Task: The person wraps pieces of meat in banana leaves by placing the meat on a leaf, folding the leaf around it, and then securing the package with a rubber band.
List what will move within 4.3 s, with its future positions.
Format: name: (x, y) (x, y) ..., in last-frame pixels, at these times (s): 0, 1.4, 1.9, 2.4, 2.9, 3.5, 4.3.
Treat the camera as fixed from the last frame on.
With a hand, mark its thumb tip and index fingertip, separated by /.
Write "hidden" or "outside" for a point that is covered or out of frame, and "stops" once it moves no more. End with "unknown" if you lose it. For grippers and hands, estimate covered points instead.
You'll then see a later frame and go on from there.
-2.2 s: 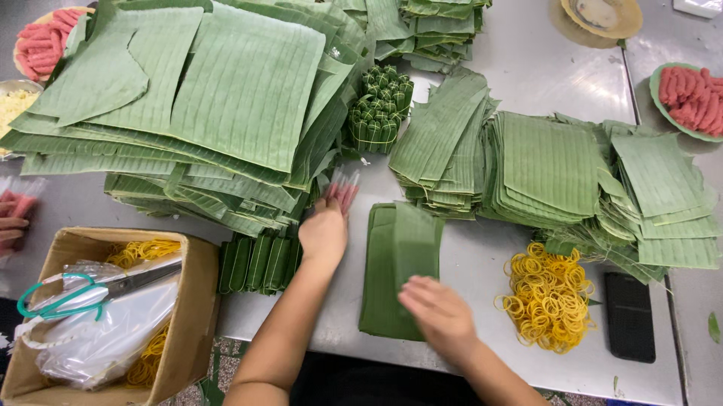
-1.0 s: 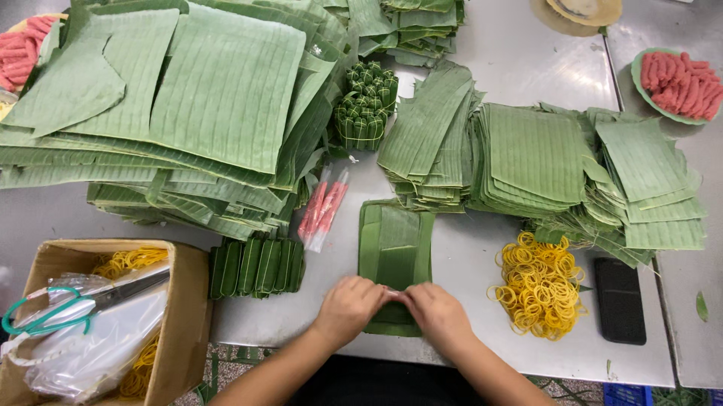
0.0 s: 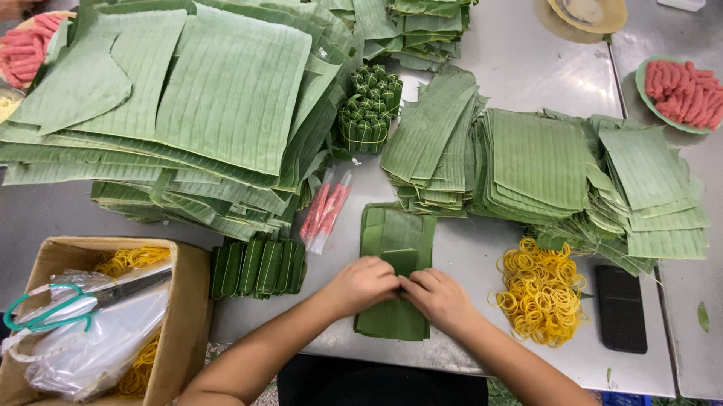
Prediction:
narrow banana leaf strip: (401, 244) (391, 283) (397, 280) hidden hidden hidden hidden
dark green banana leaf wrapper: (395, 266) (395, 266) (400, 267) (399, 263) (398, 257) (399, 235) (407, 264)
left hand: (392, 295)/(392, 285) (376, 331)/(375, 323) (392, 283)/(388, 275) (390, 292)/(388, 281) (389, 278)/(392, 265) (390, 245)/(390, 221) (399, 255)/(399, 236)
right hand: (404, 294)/(401, 278) (400, 334)/(396, 295) (402, 297)/(407, 278) (399, 294)/(401, 280) (399, 279)/(401, 264) (406, 252)/(401, 230) (444, 249)/(429, 247)

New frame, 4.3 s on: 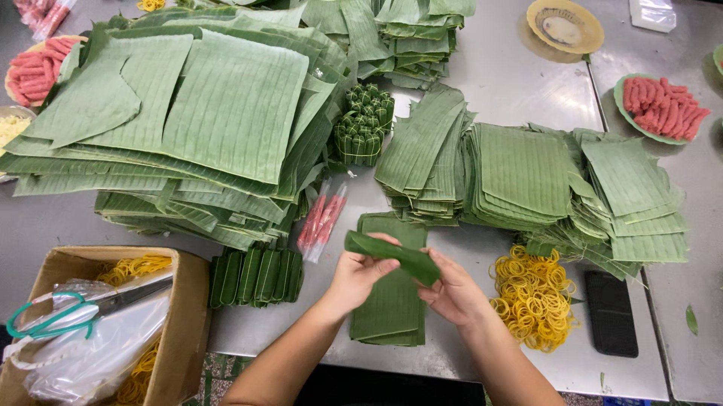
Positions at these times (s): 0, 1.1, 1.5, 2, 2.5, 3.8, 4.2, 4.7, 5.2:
dark green banana leaf wrapper: (392, 256) (419, 284) (407, 271) (421, 292) (412, 287) (419, 297) (403, 301) (389, 270) (387, 267)
yellow rubber band: hidden hidden hidden hidden hidden hidden (429, 268) (389, 273) (395, 275)
left hand: (392, 260)/(391, 242) (403, 325)/(409, 240) (410, 310)/(409, 239) (401, 292)/(432, 278) (416, 325)/(413, 256) (424, 336)/(418, 264) (409, 341)/(400, 264) (395, 307)/(377, 241) (377, 278)/(394, 243)
right hand: (435, 254)/(420, 253) (426, 317)/(423, 249) (417, 295)/(409, 253) (409, 301)/(407, 287) (436, 281)/(434, 248) (505, 276)/(501, 273) (444, 255)/(440, 272) (414, 323)/(399, 304) (394, 318)/(397, 307)

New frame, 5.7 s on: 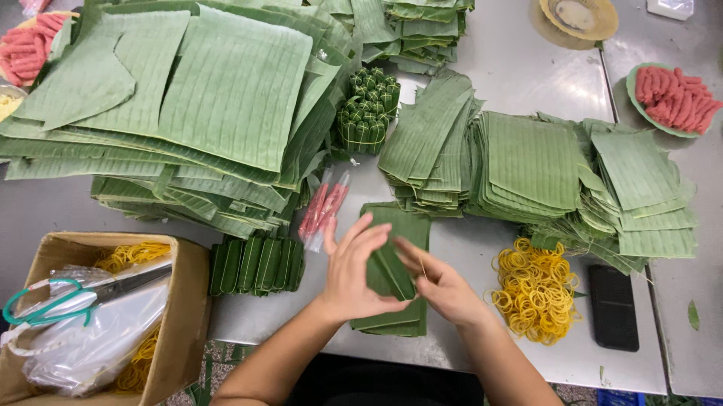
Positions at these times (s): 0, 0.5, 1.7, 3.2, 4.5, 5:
dark green banana leaf wrapper: (391, 271) (389, 290) hidden hidden hidden hidden
yellow rubber band: (420, 267) (397, 293) hidden hidden hidden hidden
narrow banana leaf strip: (425, 126) (425, 126) (427, 131) (390, 208) (393, 260) (396, 259)
plastic-wrapped pink meat stick: hidden hidden hidden hidden (333, 195) (382, 260)
left hand: (413, 301)/(388, 236) (390, 331)/(403, 255) (372, 222)/(388, 217) (386, 223)/(401, 217) (323, 206)/(314, 181) (385, 266)/(390, 255)
right hand: (411, 283)/(398, 247) (407, 268)/(389, 263) (420, 185)/(424, 182) (417, 254)/(417, 248) (390, 299)/(378, 284) (413, 281)/(402, 278)

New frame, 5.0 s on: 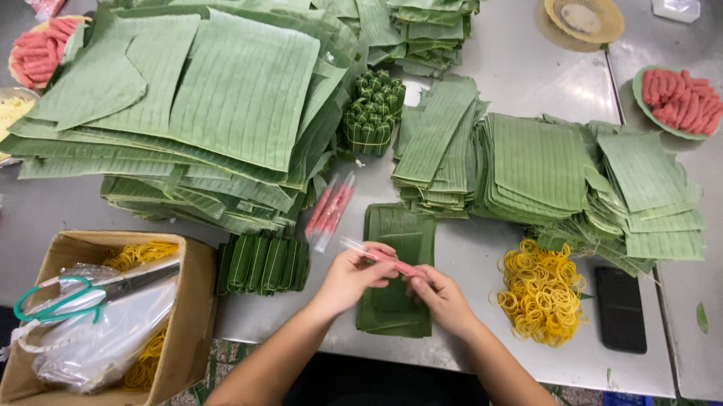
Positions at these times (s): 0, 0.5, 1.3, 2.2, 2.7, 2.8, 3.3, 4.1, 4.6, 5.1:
plastic-wrapped pink meat stick: (384, 258) (391, 278) hidden hidden hidden hidden hidden hidden hidden hidden
dark green banana leaf wrapper: (395, 288) (395, 288) (395, 288) (393, 287) (389, 272) (395, 250) (397, 228) (389, 226) (381, 213) (400, 213)
left hand: (387, 264)/(392, 253) (376, 277)/(371, 274) (392, 288)/(393, 275) (390, 328)/(388, 304) (383, 274)/(384, 268) (393, 261)/(393, 256) (394, 251)/(389, 234) (391, 239)/(387, 228) (400, 211)/(392, 191) (404, 224)/(402, 202)
right hand: (415, 279)/(404, 276) (411, 280)/(419, 279) (405, 282)/(405, 267) (399, 253)/(397, 235) (407, 280)/(399, 262) (404, 272)/(400, 258) (397, 271)/(397, 252) (401, 240)/(403, 227) (409, 214)/(411, 193) (401, 248)/(401, 213)

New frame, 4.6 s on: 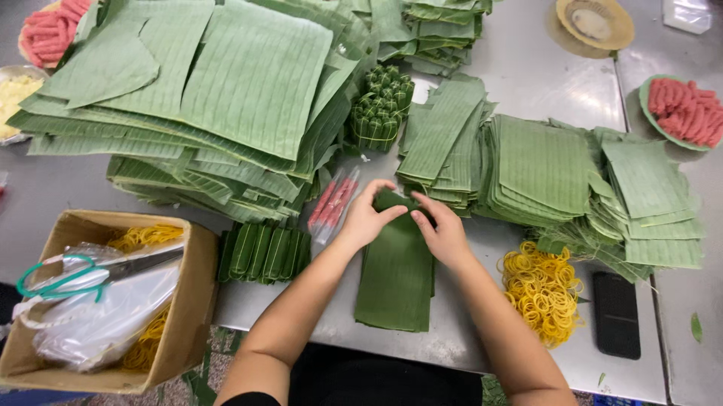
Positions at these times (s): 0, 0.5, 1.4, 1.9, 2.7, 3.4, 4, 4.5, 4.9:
dark green banana leaf wrapper: (394, 203) (402, 207) (409, 216) (415, 221) (426, 230) (410, 216) (419, 184) (403, 203) (418, 202)
left hand: (405, 210)/(397, 190) (408, 223)/(407, 201) (418, 219)/(412, 206) (419, 229)/(427, 249) (417, 271)/(439, 222) (420, 240)/(405, 193) (413, 198)/(427, 171) (408, 233)/(412, 177) (416, 216)/(412, 174)
right hand: (414, 213)/(416, 193) (405, 246)/(407, 211) (427, 230)/(422, 204) (426, 230)/(427, 221) (447, 230)/(444, 225) (549, 275)/(559, 272) (437, 202)/(437, 201) (521, 192)/(500, 198) (426, 233)/(425, 233)

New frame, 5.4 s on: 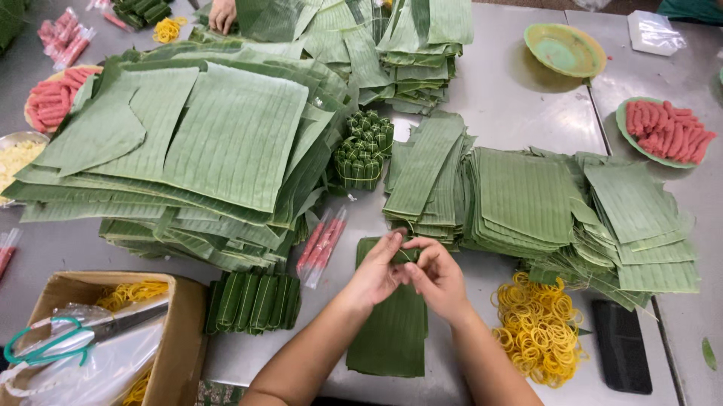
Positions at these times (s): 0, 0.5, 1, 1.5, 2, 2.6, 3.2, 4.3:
dark green banana leaf wrapper: (404, 250) (399, 253) (402, 254) (392, 251) (391, 247) (399, 263) (326, 294) hidden
yellow rubber band: (404, 239) (401, 244) (400, 249) (391, 248) (391, 247) (400, 261) hidden hidden
narrow banana leaf strip: (425, 165) (425, 165) (425, 165) (425, 165) (425, 165) (425, 165) (425, 165) (418, 290)
left hand: (392, 236)/(400, 228) (406, 262)/(407, 223) (408, 272)/(415, 239) (398, 269)/(407, 233) (405, 267)/(396, 220) (403, 298)/(403, 227) (332, 329)/(320, 259) (394, 279)/(408, 284)
right hand: (412, 266)/(420, 266) (399, 279)/(409, 279) (415, 266)/(413, 257) (396, 278)/(395, 278) (430, 245)/(417, 225) (406, 267)/(395, 249) (406, 220)/(410, 214) (428, 274)/(425, 259)

